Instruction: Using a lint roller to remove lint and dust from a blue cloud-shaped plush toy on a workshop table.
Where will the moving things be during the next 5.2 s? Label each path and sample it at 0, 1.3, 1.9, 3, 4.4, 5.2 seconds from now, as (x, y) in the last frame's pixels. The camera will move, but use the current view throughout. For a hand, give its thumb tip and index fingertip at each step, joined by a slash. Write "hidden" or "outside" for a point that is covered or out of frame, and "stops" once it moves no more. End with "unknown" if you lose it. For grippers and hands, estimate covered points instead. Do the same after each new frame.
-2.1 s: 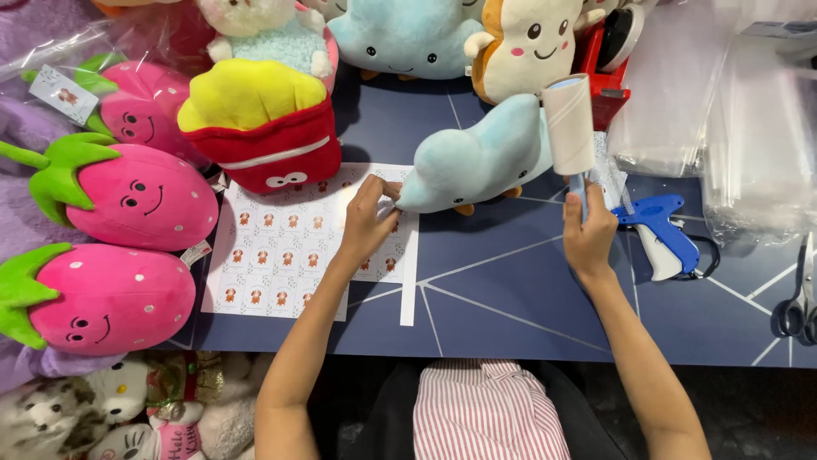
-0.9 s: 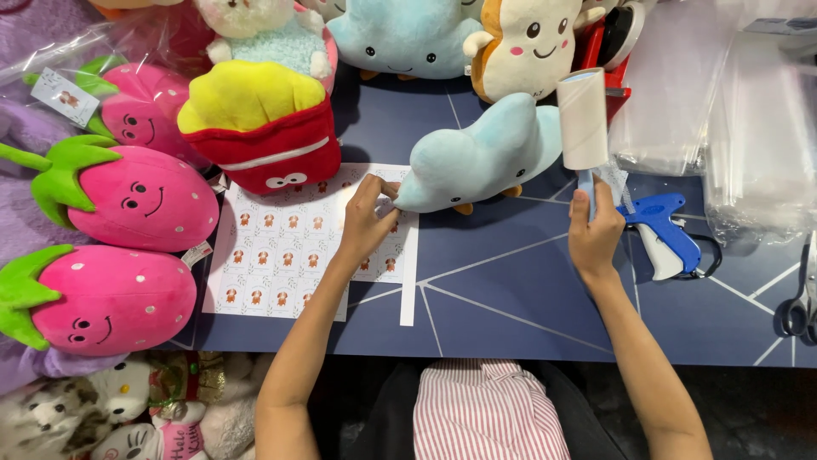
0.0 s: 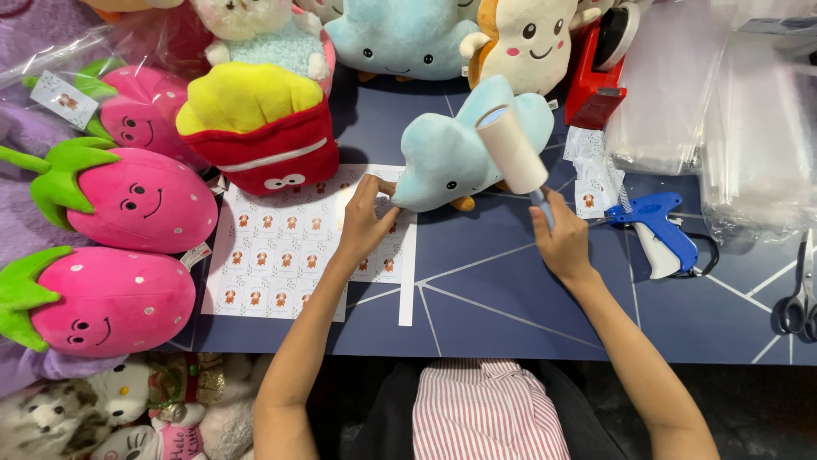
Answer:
lint roller with light blue handle: (520, 162) (563, 133) (581, 127) (584, 129) (564, 133) (574, 129)
right hand: (532, 207)/(538, 193) (577, 189)/(578, 167) (595, 184)/(599, 162) (597, 183)/(598, 164) (579, 189)/(582, 170) (593, 185)/(595, 164)

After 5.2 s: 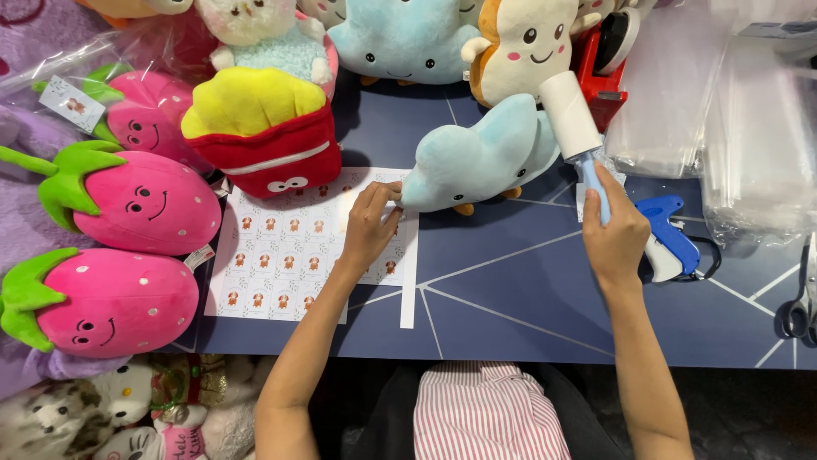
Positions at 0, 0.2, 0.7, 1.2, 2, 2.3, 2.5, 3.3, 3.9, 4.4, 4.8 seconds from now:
lint roller with light blue handle: (576, 133) (594, 128) (571, 136) (513, 158) (555, 137) (584, 129) (566, 136) (571, 142) (572, 143) (578, 140) (579, 140)
right hand: (595, 188)/(598, 167) (604, 188)/(608, 166) (586, 192)/(585, 171) (537, 208)/(540, 202) (573, 193)/(578, 183) (596, 184)/(603, 173) (590, 187)/(596, 173) (605, 193)/(608, 177) (603, 194)/(606, 178) (607, 191)/(611, 174) (608, 191)/(612, 173)

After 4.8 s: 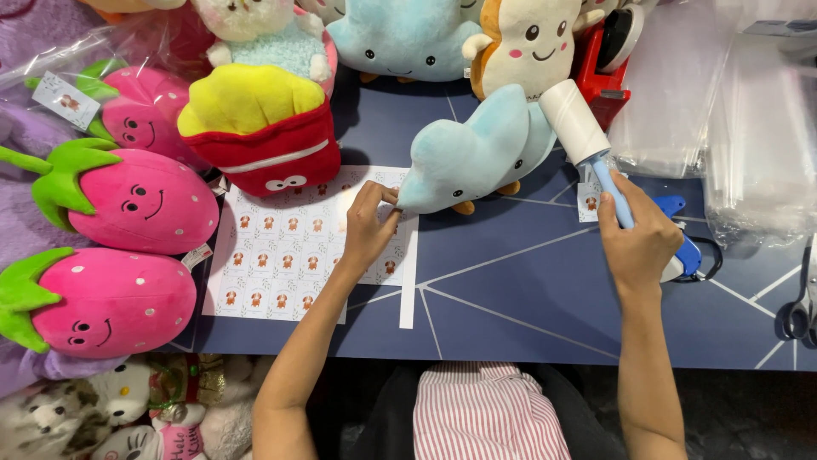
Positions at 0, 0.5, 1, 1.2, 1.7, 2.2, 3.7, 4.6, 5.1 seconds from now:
lint roller with light blue handle: (583, 139) (579, 140) (571, 142) (581, 137) (572, 140) (570, 140) (527, 152) (485, 181) (545, 146)
left hand: (397, 207)/(394, 206) (396, 208)/(393, 206) (395, 209)/(393, 207) (395, 209)/(392, 207) (392, 210)/(391, 207) (393, 209)/(391, 206) (401, 202)/(391, 184) (406, 204)/(400, 185) (404, 202)/(400, 184)
right hand: (612, 192)/(617, 174) (609, 192)/(615, 175) (600, 192)/(605, 177) (606, 189)/(612, 171) (598, 191)/(604, 174) (598, 192)/(604, 174) (537, 209)/(543, 208) (520, 224)/(530, 218) (559, 209)/(561, 202)

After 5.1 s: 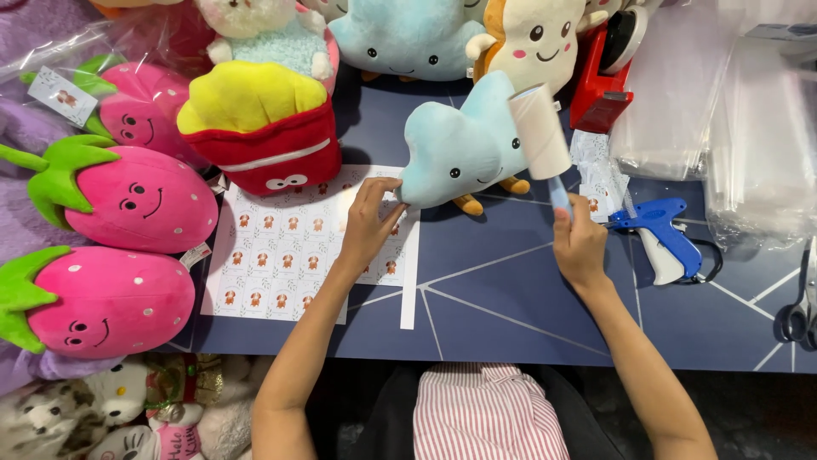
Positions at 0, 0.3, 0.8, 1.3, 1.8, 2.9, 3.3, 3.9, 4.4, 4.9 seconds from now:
lint roller with light blue handle: (545, 148) (503, 167) (531, 159) (555, 141) (474, 196) (528, 159) (556, 150) (582, 134) (559, 148) (554, 151)
right hand: (559, 211)/(561, 204) (527, 219)/(537, 213) (543, 217)/(553, 212) (556, 200)/(563, 206) (509, 235)/(521, 231) (545, 208)/(560, 207) (560, 208)/(571, 210) (586, 190)/(593, 194) (580, 196)/(587, 198) (580, 198)/(586, 201)

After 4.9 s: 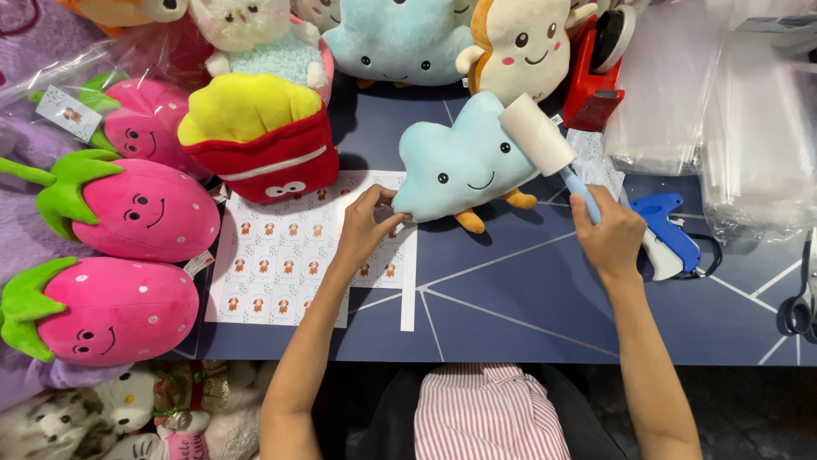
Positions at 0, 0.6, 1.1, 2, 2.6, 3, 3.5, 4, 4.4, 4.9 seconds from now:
lint roller with light blue handle: (548, 149) (519, 169) (490, 174) (475, 193) (541, 150) (488, 181) (477, 202) (528, 165) (500, 168) (474, 192)
left hand: (410, 219)/(398, 201) (406, 211)/(397, 197) (406, 205)/(399, 197) stops
right hand: (575, 195)/(581, 199) (538, 222)/(549, 215) (515, 220)/(534, 216) (507, 228)/(525, 221) (554, 206)/(564, 205) (518, 226)/(532, 222) (510, 238)/(521, 229) (543, 219)/(554, 215) (525, 216)/(543, 215) (508, 228)/(521, 223)

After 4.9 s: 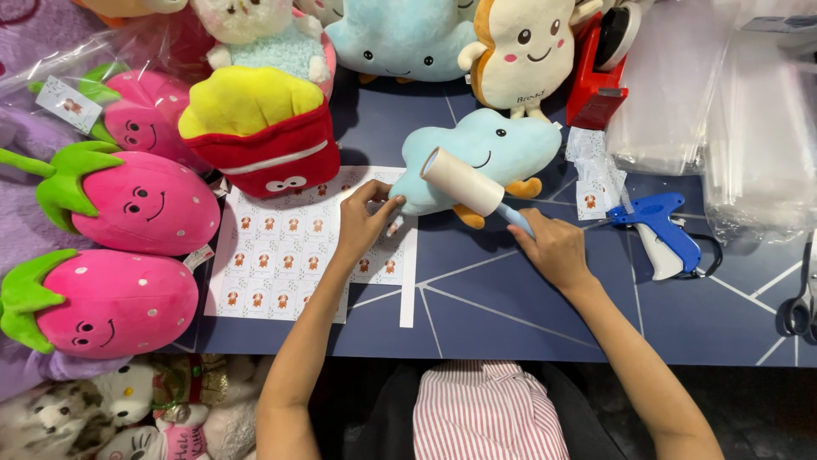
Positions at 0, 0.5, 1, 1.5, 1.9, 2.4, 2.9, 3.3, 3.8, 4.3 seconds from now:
lint roller with light blue handle: (475, 190) (561, 141) (500, 169) (496, 180) (564, 132) (507, 165) (462, 205) (546, 138) (458, 204) (566, 135)
left hand: (404, 199)/(393, 193) (407, 198)/(396, 190) (407, 201)/(398, 195) (407, 197)/(397, 189) (407, 196)/(398, 191) (410, 197)/(397, 187) (416, 206)/(402, 185) (418, 212)/(404, 190) (405, 202)/(395, 186) (407, 205)/(395, 187)
right hand: (509, 226)/(522, 222) (562, 201)/(561, 210) (521, 217)/(539, 218) (522, 226)/(534, 223) (571, 192)/(577, 194) (530, 212)/(541, 211) (498, 238)/(510, 234) (558, 197)/(559, 198) (498, 240)/(507, 232) (567, 198)/(550, 210)

